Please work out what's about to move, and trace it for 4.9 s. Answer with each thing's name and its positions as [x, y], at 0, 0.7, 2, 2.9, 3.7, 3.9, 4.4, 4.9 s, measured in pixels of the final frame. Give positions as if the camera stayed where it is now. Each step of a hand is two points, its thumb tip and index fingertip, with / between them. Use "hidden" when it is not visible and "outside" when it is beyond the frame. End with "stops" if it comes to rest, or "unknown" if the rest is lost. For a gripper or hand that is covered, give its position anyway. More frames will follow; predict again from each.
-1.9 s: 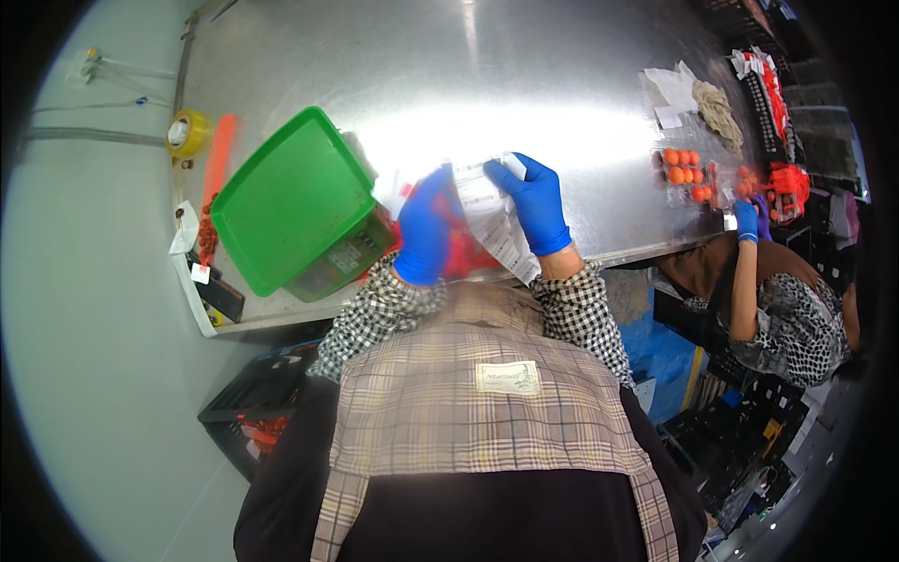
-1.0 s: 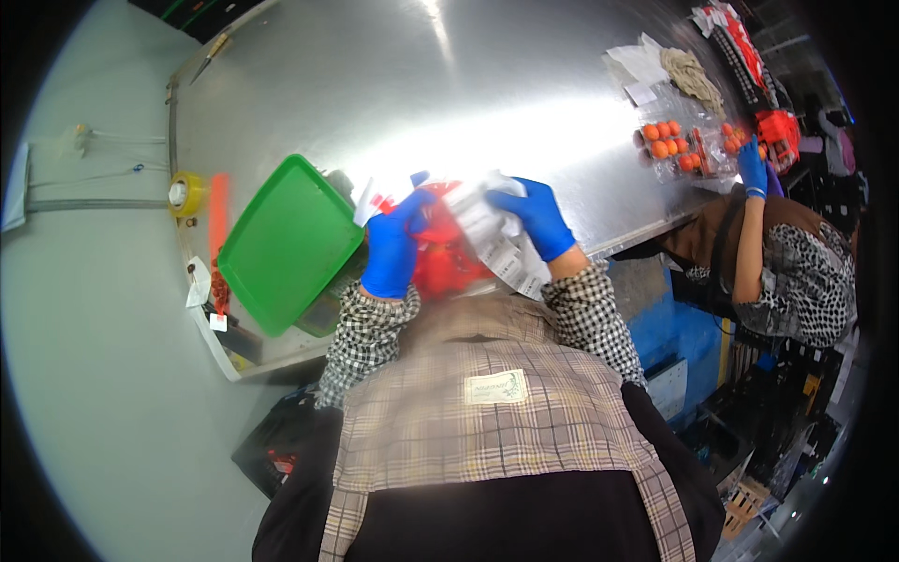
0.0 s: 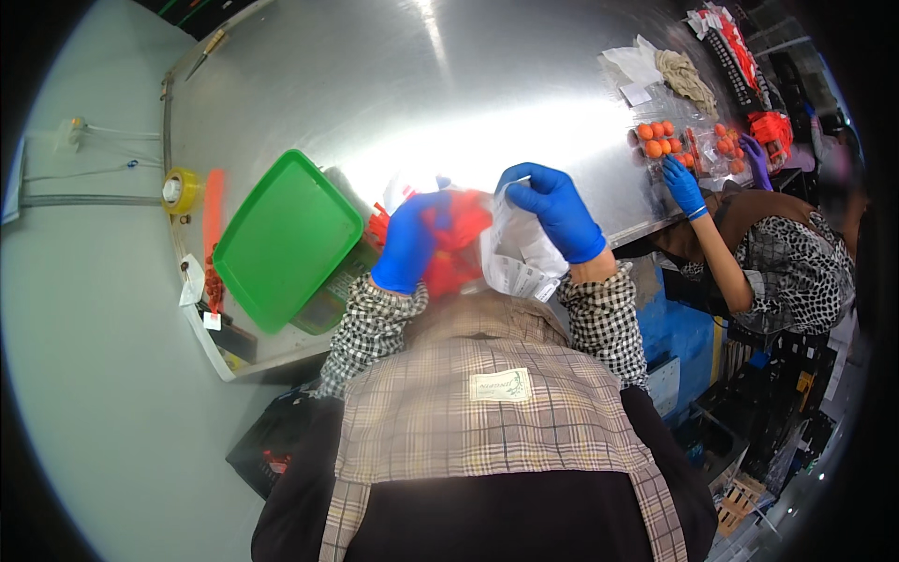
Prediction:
strip of white printed labels: [517, 250] [478, 235] [478, 252] [488, 242] [522, 228] [484, 239] [460, 240] [465, 236]
bunch of red and clear plastic bags: [454, 242] [442, 262] [434, 257] [443, 256] [446, 245] [444, 260] [432, 266] [437, 268]
left hand: [441, 200]/[453, 187] [439, 220]/[445, 197] [434, 197]/[436, 184] [440, 194]/[442, 193] [413, 205]/[433, 191] [429, 220]/[434, 199] [420, 219]/[422, 189] [417, 217]/[425, 201]
right hand: [504, 192]/[495, 187] [461, 196]/[456, 181] [466, 212]/[461, 198] [464, 195]/[467, 187] [504, 184]/[499, 166] [463, 200]/[457, 184] [434, 203]/[439, 197] [443, 202]/[449, 194]

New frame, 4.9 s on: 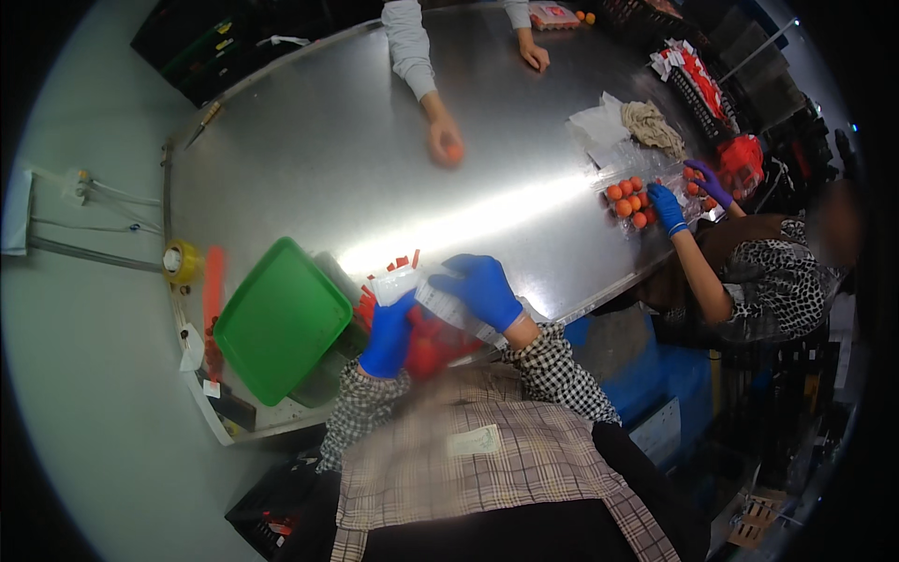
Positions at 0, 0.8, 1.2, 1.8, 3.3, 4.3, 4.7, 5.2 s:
strip of white printed labels: [455, 311] [453, 317] [473, 308] [496, 324] [457, 320] [447, 315] stops
right hand: [433, 280]/[438, 272] [429, 286]/[434, 282] [448, 275]/[449, 271] [461, 276]/[459, 267] [443, 287]/[443, 290] [437, 278]/[445, 297] [433, 290]/[438, 290] [442, 312]/[445, 299]

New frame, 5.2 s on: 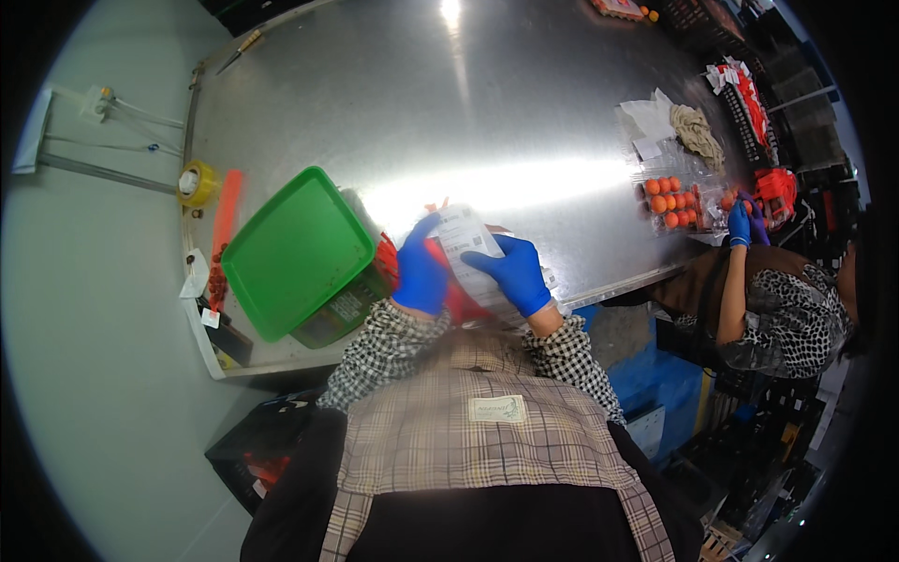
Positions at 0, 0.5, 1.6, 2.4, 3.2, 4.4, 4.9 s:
strip of white printed labels: [471, 259] [534, 276] [518, 278] [506, 271] [499, 267] [486, 265] [480, 268]
bunch of red and clear plastic bags: [452, 291] [463, 269] [469, 282] [454, 283] [453, 277] [452, 285] [452, 286]
left hand: [431, 223]/[450, 213] [441, 215]/[454, 209] [470, 232]/[464, 204] [443, 223]/[462, 234] [431, 216]/[446, 212] [449, 237]/[460, 231] [444, 229]/[453, 221]
right hand: [470, 251]/[474, 239] [545, 266]/[523, 252] [501, 226]/[500, 218] [499, 221]/[492, 218] [499, 215]/[494, 217] [487, 213]/[485, 222] [478, 217]/[481, 229]

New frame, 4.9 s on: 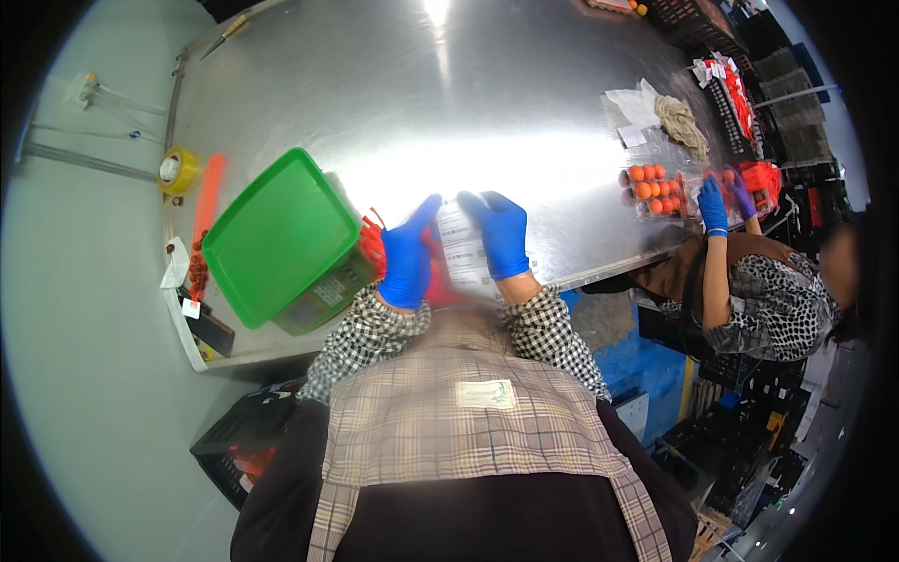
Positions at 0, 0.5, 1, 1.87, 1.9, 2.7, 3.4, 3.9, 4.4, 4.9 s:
strip of white printed labels: [465, 249] [458, 250] [443, 252] [500, 253] [505, 260] [470, 258] [473, 256] [469, 257] [464, 253] [465, 251]
bunch of red and clear plastic bags: [435, 267] [433, 271] [424, 282] [433, 264] [434, 265] [431, 267] [426, 271] [434, 270] stops
left hand: [428, 210]/[437, 202] [424, 210]/[432, 201] [413, 209]/[405, 195] [397, 214]/[405, 212] [395, 217]/[400, 215] [431, 215]/[437, 223] [414, 206]/[426, 219] [428, 231]/[435, 209] [426, 223]/[437, 221] [427, 229]/[436, 220]
right hand: [463, 196]/[466, 209] [455, 206]/[456, 201] [439, 226]/[446, 213] [504, 203]/[503, 199] [511, 202]/[508, 199] [475, 215]/[470, 207] [467, 211]/[466, 211] [465, 204]/[467, 209] stops

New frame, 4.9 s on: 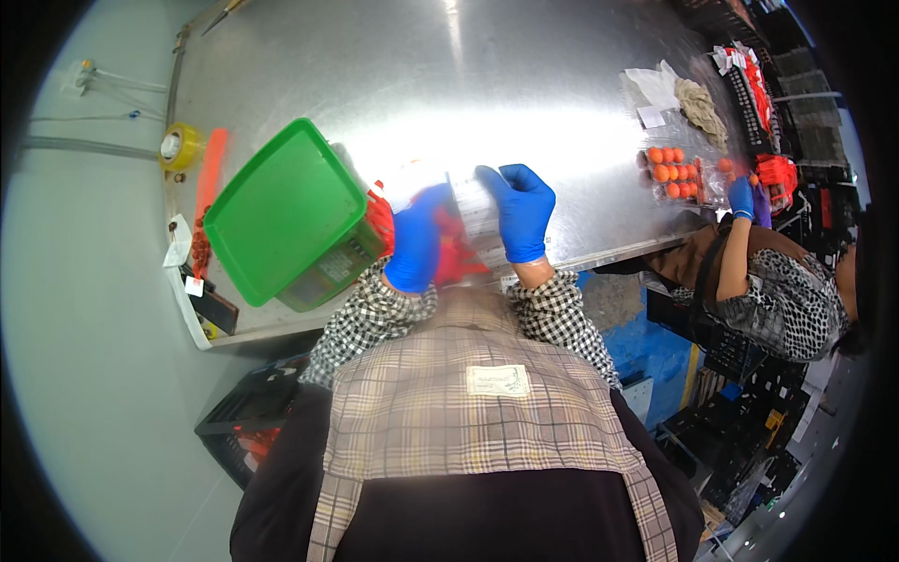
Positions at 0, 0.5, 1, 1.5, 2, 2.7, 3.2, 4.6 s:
strip of white printed labels: [480, 222] [487, 238] [519, 226] [477, 232] [481, 225] [493, 227] [478, 225] [490, 229]
bunch of red and clear plastic bags: [452, 246] [448, 243] [457, 228] [439, 249] [443, 247] stops
left hand: [441, 199]/[450, 190] [434, 196]/[436, 167] [436, 197]/[446, 166] [442, 203]/[457, 182] [444, 201]/[455, 178] [442, 189]/[449, 189] [436, 186]/[447, 185] [437, 197]/[448, 173]
right hand: [481, 171]/[490, 184] [487, 211]/[486, 202] [534, 173]/[533, 161] [478, 191]/[480, 175] [480, 174]/[475, 173] [485, 175]/[483, 177] [470, 176]/[473, 185] [493, 187]/[484, 178]

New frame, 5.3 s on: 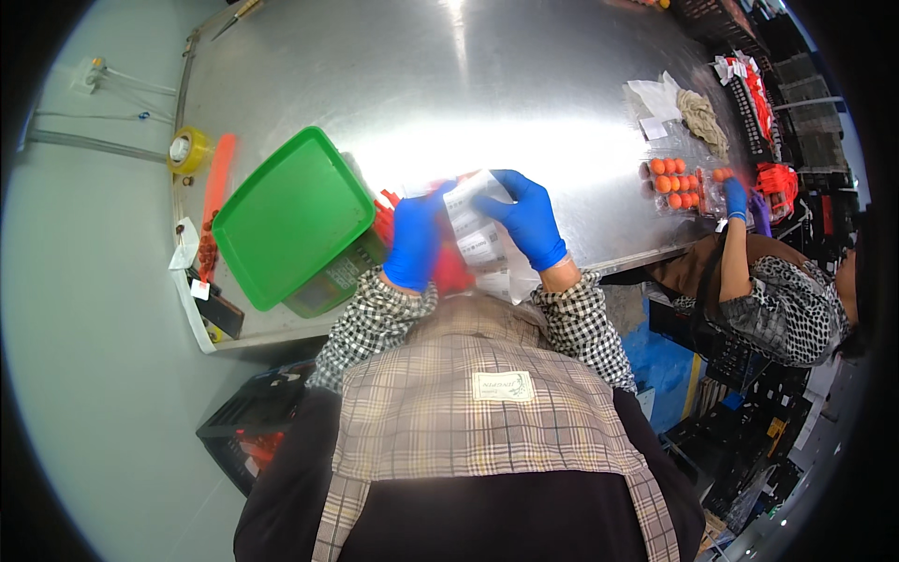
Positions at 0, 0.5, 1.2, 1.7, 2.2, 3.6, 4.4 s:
strip of white printed labels: [482, 235] [526, 236] [477, 238] [484, 239] [474, 236] [498, 241] [479, 244]
left hand: [452, 203]/[460, 181] [431, 191]/[443, 187] [458, 215]/[469, 196] [448, 211]/[450, 175] [448, 211]/[448, 179] [436, 179]/[453, 177] [452, 215]/[465, 196]
right hand: [478, 198]/[481, 179] [520, 185]/[508, 178] [477, 188]/[479, 196] [476, 203]/[483, 192] [476, 197]/[472, 193] [504, 196]/[500, 195] [485, 206]/[480, 190]

